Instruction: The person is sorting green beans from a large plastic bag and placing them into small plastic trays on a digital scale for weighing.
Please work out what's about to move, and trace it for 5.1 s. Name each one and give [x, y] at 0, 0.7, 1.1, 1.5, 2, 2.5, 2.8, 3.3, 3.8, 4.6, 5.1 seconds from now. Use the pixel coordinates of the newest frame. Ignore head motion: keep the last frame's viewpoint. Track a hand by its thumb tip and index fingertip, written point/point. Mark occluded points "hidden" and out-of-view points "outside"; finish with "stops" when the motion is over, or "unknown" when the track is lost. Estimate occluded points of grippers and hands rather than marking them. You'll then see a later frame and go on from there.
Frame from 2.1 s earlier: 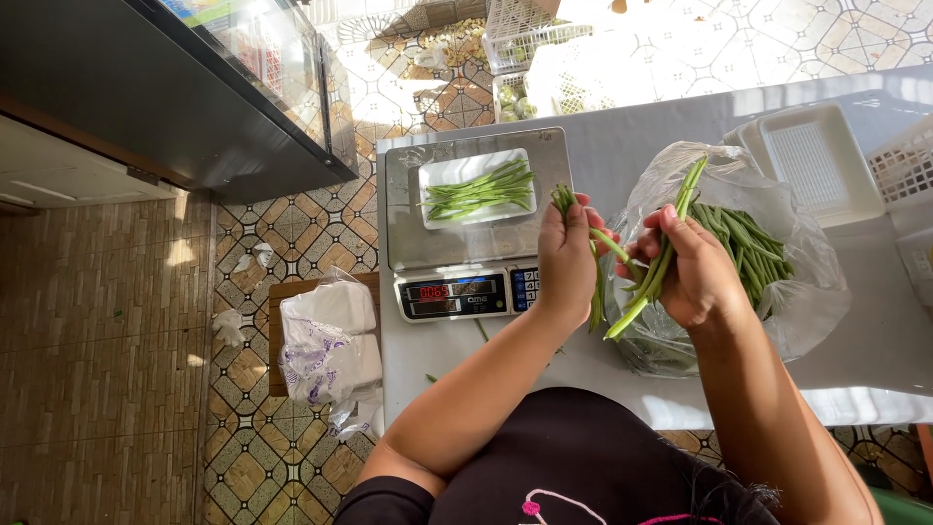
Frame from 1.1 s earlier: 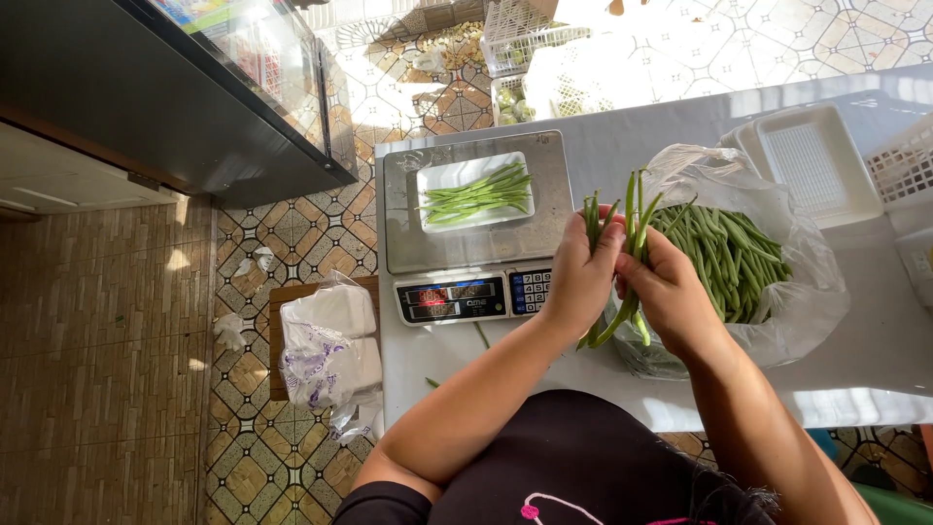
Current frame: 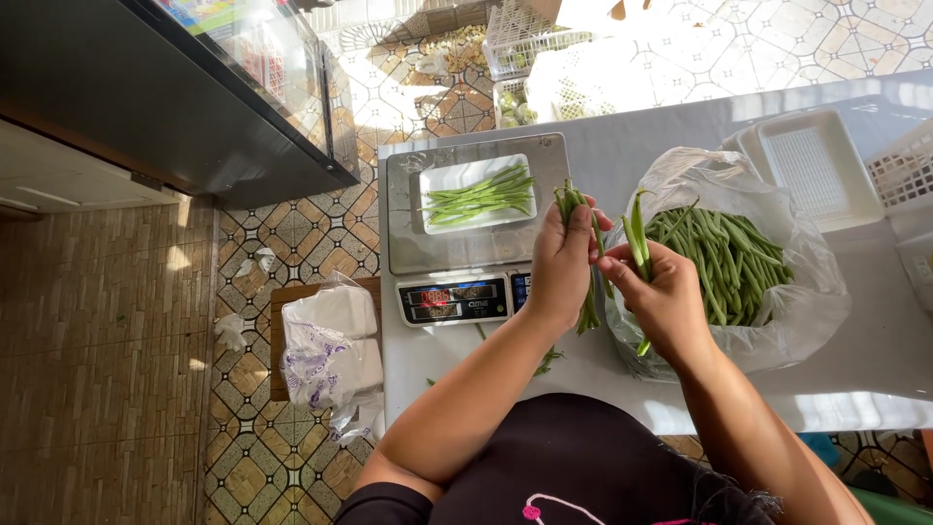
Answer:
bunch of green beans: [586, 255] [589, 259] [565, 267] [553, 267] [537, 258] [542, 266] [541, 258] [528, 263] [580, 278] [534, 261] [482, 177]
handful of green beans: [639, 255] [610, 258] [587, 256] [589, 250] [613, 250] [566, 246] [564, 245] [612, 271] hidden hidden hidden
left hand: [581, 211]/[592, 209] [589, 223]/[594, 217] [560, 214]/[571, 224] [544, 211]/[557, 228] [515, 214]/[526, 214] [535, 221]/[544, 219] [545, 226]/[553, 210] [519, 219]/[534, 214] [592, 244]/[606, 241] [515, 232]/[524, 226] [415, 184]/[394, 175]
right hand: [598, 263]/[608, 260] [599, 249]/[590, 246] [579, 245]/[569, 242] [570, 255]/[569, 247] [605, 227]/[588, 221] [562, 253]/[564, 250] [565, 257]/[565, 241] [658, 214]/[642, 189] [601, 229]/[609, 163] [528, 290]/[534, 292] [486, 193]/[495, 181]

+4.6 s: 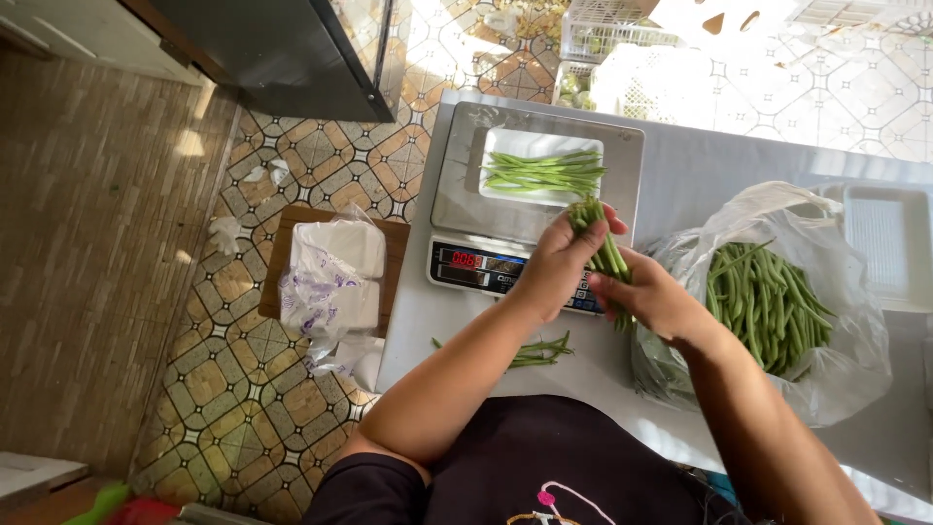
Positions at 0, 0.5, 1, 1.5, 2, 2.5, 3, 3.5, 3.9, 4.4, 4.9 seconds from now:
bunch of green beans: [605, 255] [558, 152] [546, 160] [554, 154] [553, 153] hidden hidden hidden hidden hidden hidden
left hand: [602, 220]/[611, 217] [498, 138]/[472, 122] [531, 146]/[536, 134] [520, 146]/[523, 140] [513, 132]/[525, 133] [504, 117]/[517, 121] [513, 137]/[518, 136] [519, 141]/[519, 139] [527, 141]/[527, 135] [537, 151]/[540, 142] [440, 132]/[449, 128]
right hand: [587, 283]/[591, 286] [560, 170]/[570, 161] [543, 158]/[552, 147] [576, 126]/[566, 122] [612, 138]/[591, 129] [609, 143]/[597, 135] [602, 146]/[593, 136] [601, 145]/[589, 138] [606, 135]/[590, 132] [603, 141]/[594, 133] [577, 156]/[580, 157]

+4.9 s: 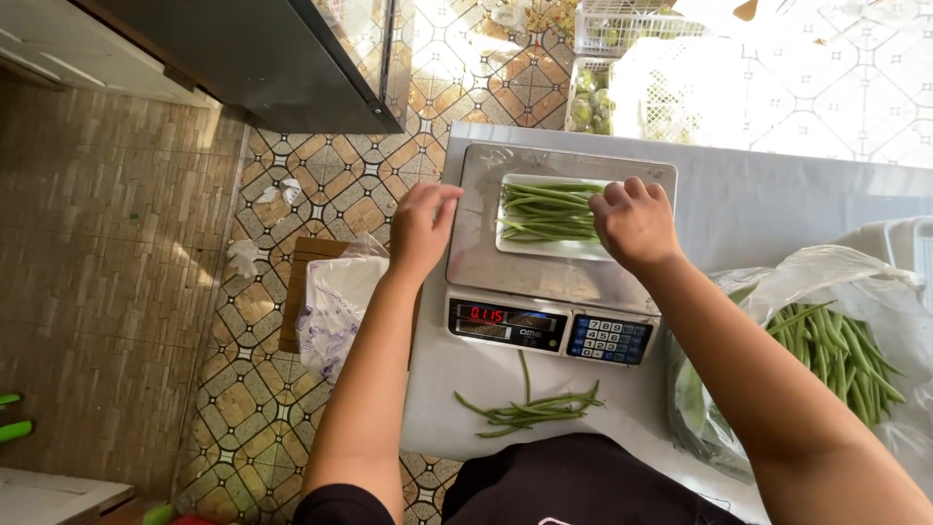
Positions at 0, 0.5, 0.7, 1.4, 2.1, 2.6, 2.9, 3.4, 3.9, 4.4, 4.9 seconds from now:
single green bean: hidden [872, 327] outside hidden hidden hidden hidden hidden hidden hidden hidden
few green beans: hidden hidden hidden hidden outside [848, 455] [828, 452] [696, 368] [599, 214] [561, 214] hidden
left hand: [451, 201]/[461, 196] [388, 277]/[396, 272] [410, 297]/[418, 291] [543, 363]/[554, 363] [643, 400]/[657, 403] [884, 446]/[866, 404] [853, 431]/[844, 411] [668, 364]/[661, 361] [537, 236]/[543, 232] [523, 238]/[521, 209] [505, 212]/[507, 206]
right hand: [604, 211]/[607, 213] outside outside [747, 412]/[770, 409] outside [823, 457]/[830, 434] [805, 461]/[807, 432] [712, 403]/[706, 390] [653, 245]/[657, 230] [587, 230]/[586, 219] [578, 214]/[571, 209]

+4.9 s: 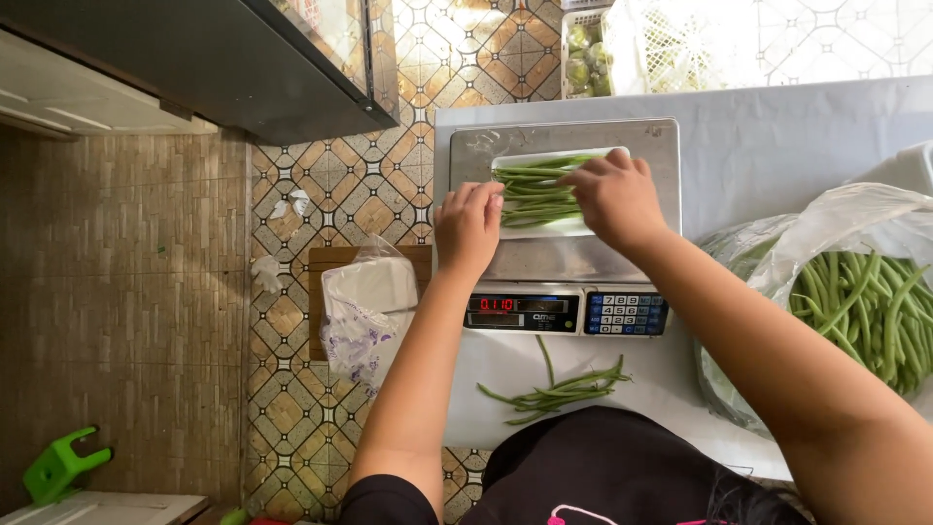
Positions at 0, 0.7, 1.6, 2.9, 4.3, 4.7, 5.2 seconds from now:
handful of green beans: hidden hidden hidden [855, 380] [763, 389] [761, 390] [834, 354]
left hand: [497, 199]/[498, 191] [608, 205]/[592, 149] [752, 335]/[777, 324] [851, 354]/[836, 330] [757, 340]/[745, 330] [741, 322]/[742, 313] [668, 292]/[679, 275]
right hand: [574, 188]/[565, 184] outside [748, 307]/[763, 306] [827, 342]/[831, 338] [745, 349]/[737, 344] [783, 326]/[748, 331] [871, 308]/[835, 307]

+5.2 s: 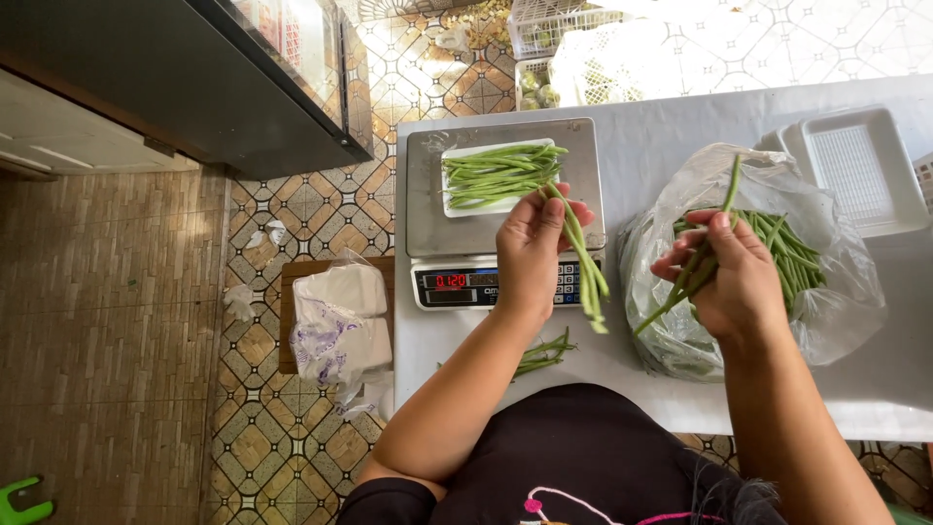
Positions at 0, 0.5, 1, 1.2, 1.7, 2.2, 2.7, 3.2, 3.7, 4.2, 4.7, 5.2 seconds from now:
handful of green beans: [700, 260] [630, 274] [616, 278] [625, 292] [584, 294] [493, 169] [492, 170] [504, 166] [516, 167] [516, 167] hidden hidden
single green bean: hidden hidden hidden hidden hidden hidden hidden hidden hidden hidden [606, 172] [777, 216]
left hand: [557, 202]/[567, 192] [617, 231]/[621, 223] [622, 235]/[626, 228] [625, 260]/[630, 248] [584, 260]/[592, 256] [445, 155]/[450, 149] [454, 180]/[453, 174] [483, 191]/[487, 181] [513, 213]/[491, 151] [513, 214]/[491, 149] [378, 208]/[374, 194] [413, 296]/[417, 288]
right hand: [717, 217]/[693, 220] [646, 239]/[630, 216] [612, 249]/[631, 233] [627, 270]/[638, 253] [588, 267]/[601, 255] [523, 181]/[522, 163] [528, 178]/[530, 168] [524, 187]/[521, 165] [524, 205]/[526, 144] [523, 197]/[527, 142] [600, 187]/[586, 181] [761, 214]/[756, 194]

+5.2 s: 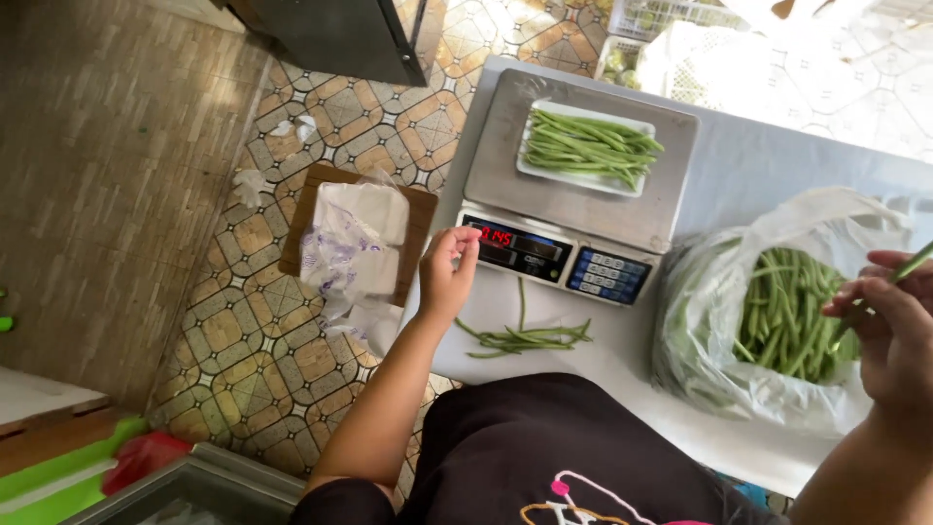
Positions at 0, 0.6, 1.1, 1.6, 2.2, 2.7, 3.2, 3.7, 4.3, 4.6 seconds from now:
handful of green beans: hidden hidden hidden hidden outside [722, 339] [777, 304] [704, 311] [703, 336] [706, 326]
single green bean: hidden hidden hidden hidden hidden [704, 280] [659, 281] [664, 328] [652, 330] [649, 336]
left hand: [472, 244]/[477, 237] [564, 303]/[572, 300] [690, 337]/[703, 340] [717, 335]/[712, 341] [731, 357]/[760, 346] [706, 256]/[712, 256] [633, 228]/[644, 223] [684, 265]/[691, 266] [669, 255]/[682, 261] [663, 258]/[673, 263]
right hand: [869, 281]/[871, 259] [815, 330]/[849, 314] [692, 315]/[730, 300] [724, 320]/[743, 309] outside [723, 312]/[687, 304] [788, 274]/[783, 270] [681, 288]/[690, 278] [688, 296]/[682, 292] [691, 289]/[690, 285]

